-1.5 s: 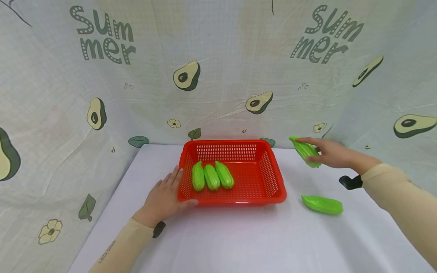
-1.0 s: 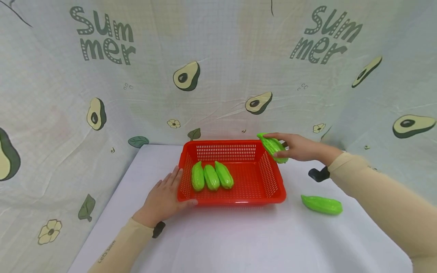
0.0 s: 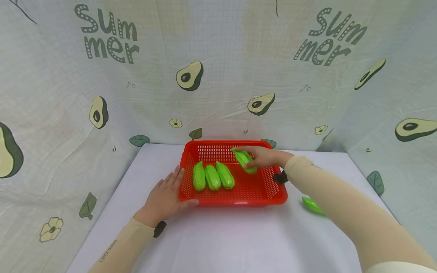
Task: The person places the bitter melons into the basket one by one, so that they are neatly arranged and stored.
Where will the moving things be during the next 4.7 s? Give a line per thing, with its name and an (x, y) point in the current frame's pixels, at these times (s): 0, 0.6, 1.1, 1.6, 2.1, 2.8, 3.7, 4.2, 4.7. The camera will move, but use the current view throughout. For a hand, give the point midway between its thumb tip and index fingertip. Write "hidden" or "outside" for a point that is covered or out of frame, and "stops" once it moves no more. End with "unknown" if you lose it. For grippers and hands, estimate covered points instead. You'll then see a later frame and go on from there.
green bitter melon: (245, 161) (241, 168) (240, 172) (239, 174) (238, 175) stops
right hand: (241, 161) (238, 169) (236, 172) (235, 174) (234, 175) (232, 178) (233, 179) (238, 172) (276, 159)

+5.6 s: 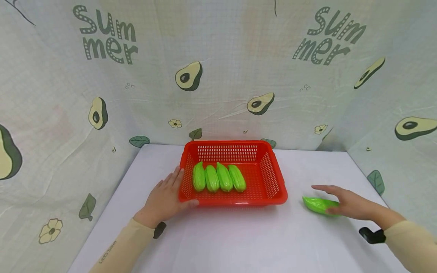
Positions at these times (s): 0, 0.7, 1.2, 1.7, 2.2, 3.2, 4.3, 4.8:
green bitter melon: (322, 206) (320, 204) (321, 204) (322, 204) (322, 200) (304, 160) (262, 162) (256, 170)
right hand: (322, 203) (320, 204) (318, 205) (318, 205) (319, 201) (302, 160) (258, 164) (250, 172)

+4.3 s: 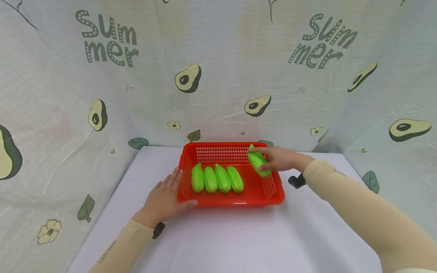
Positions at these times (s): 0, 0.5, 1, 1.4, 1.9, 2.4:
green bitter melon: (259, 162) (253, 169) (248, 174) (248, 176) stops
right hand: (255, 163) (248, 171) (243, 174) (243, 177) stops

